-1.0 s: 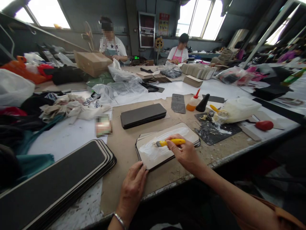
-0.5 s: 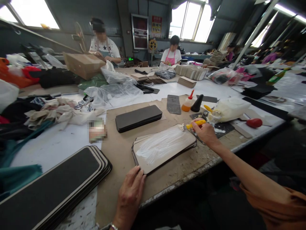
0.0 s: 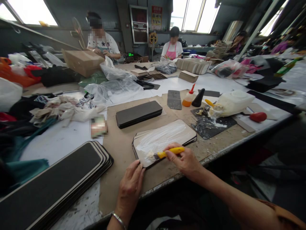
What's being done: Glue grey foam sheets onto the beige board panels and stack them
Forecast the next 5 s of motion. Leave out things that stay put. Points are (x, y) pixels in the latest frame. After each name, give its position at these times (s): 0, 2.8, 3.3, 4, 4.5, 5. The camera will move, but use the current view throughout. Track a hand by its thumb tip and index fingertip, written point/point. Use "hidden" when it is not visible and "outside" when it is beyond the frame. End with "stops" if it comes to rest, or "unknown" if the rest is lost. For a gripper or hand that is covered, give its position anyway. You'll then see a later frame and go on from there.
yellow-handled glue brush: (166, 153) (156, 108) (155, 110) (165, 127) (171, 116) (169, 120)
grey foam sheet: (139, 112) (139, 112) (139, 112) (139, 132) (124, 132) (116, 134)
right hand: (169, 151)/(168, 152) (149, 112)/(150, 114) (150, 112)/(151, 114) (153, 133)/(155, 134) (161, 122)/(153, 114) (148, 110)/(159, 119)

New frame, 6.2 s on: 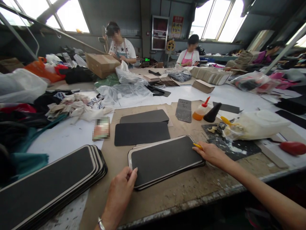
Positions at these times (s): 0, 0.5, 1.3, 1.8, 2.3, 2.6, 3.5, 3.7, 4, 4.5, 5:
yellow-handled glue brush: (206, 152) (204, 152) (204, 151) (203, 152) (212, 156) (217, 165) (216, 179) (216, 178) stops
grey foam sheet: (165, 160) (164, 160) (165, 160) (164, 159) (163, 162) (160, 167) (156, 170) stops
beige board panel: (165, 160) (165, 160) (165, 160) (164, 160) (163, 162) (160, 167) (156, 171) stops
left hand: (136, 169)/(132, 182) (136, 171)/(131, 183) (134, 170)/(130, 183) (132, 171)/(128, 183) (134, 170)/(128, 176) (130, 175)/(122, 182) (128, 178)/(122, 183) stops
right hand: (195, 148)/(197, 150) (193, 148)/(196, 151) (191, 148)/(195, 151) (191, 148)/(196, 151) (199, 151)/(201, 154) (199, 155)/(202, 163) (196, 162)/(201, 166) (196, 163)/(201, 164) (195, 163)/(200, 164) (196, 164)/(200, 164) (197, 166)/(200, 164)

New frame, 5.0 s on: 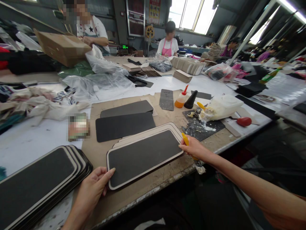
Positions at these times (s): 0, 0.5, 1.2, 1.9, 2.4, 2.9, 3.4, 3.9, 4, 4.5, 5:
yellow-handled glue brush: (193, 153) (195, 155) (194, 156) (195, 157) (190, 139) (188, 138) (146, 135) (171, 131) (172, 132) (192, 133) (195, 153)
left hand: (116, 169)/(110, 177) (116, 168)/(110, 177) (116, 169)/(110, 177) (113, 168)/(108, 177) (116, 165)/(109, 173) (112, 166)/(106, 175) (109, 169)/(108, 168) (108, 166)/(106, 166) (108, 166)/(106, 167) (111, 169)/(107, 172) (109, 171)/(106, 175)
right hand: (180, 146)/(182, 144) (178, 145)/(184, 149) (177, 147)/(183, 150) (176, 145)/(183, 150) (178, 137)/(181, 141) (174, 141)/(180, 140) (134, 139)/(133, 140) (160, 133)/(160, 135) (163, 132)/(162, 134) (177, 131)/(182, 136) (175, 144)/(182, 147)

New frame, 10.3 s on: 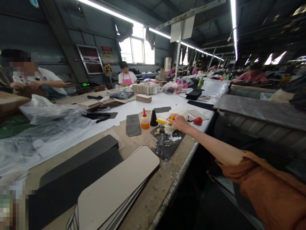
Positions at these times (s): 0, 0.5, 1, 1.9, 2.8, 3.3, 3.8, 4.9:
yellow-handled glue brush: (172, 120) (182, 121) (176, 127) (117, 179) (141, 195) (124, 218) (146, 173) (126, 174)
right hand: (168, 120)/(168, 120) (183, 116)/(181, 117) (175, 127)/(175, 127) (113, 175)/(122, 171) (140, 195)/(141, 194) (123, 216)/(124, 214) (144, 172)/(148, 171) (124, 174)/(122, 174)

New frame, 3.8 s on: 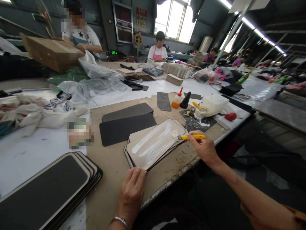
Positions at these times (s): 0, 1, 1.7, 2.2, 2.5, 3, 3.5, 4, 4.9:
yellow-handled glue brush: (189, 137) (174, 132) (160, 158) (158, 136) (157, 159) (190, 126) (198, 123) (165, 114) (184, 109)
grey foam sheet: (128, 129) (128, 129) (128, 129) (128, 129) (128, 129) (128, 129) (128, 129) (131, 126) (153, 130)
left hand: (143, 176)/(148, 171) (139, 177)/(144, 172) (142, 174)/(146, 169) (142, 174)/(145, 170) (141, 176)/(145, 171) (137, 180)/(142, 174) (139, 179)/(143, 175) (107, 131)/(95, 131) (130, 139)/(125, 145)
right hand: (189, 135)/(189, 136) (173, 131)/(170, 131) (160, 161)/(156, 160) (157, 137)/(156, 137) (160, 154)/(158, 154) (190, 123)/(189, 124) (194, 117)/(192, 123) (157, 117)/(161, 120) (174, 112)/(176, 114)

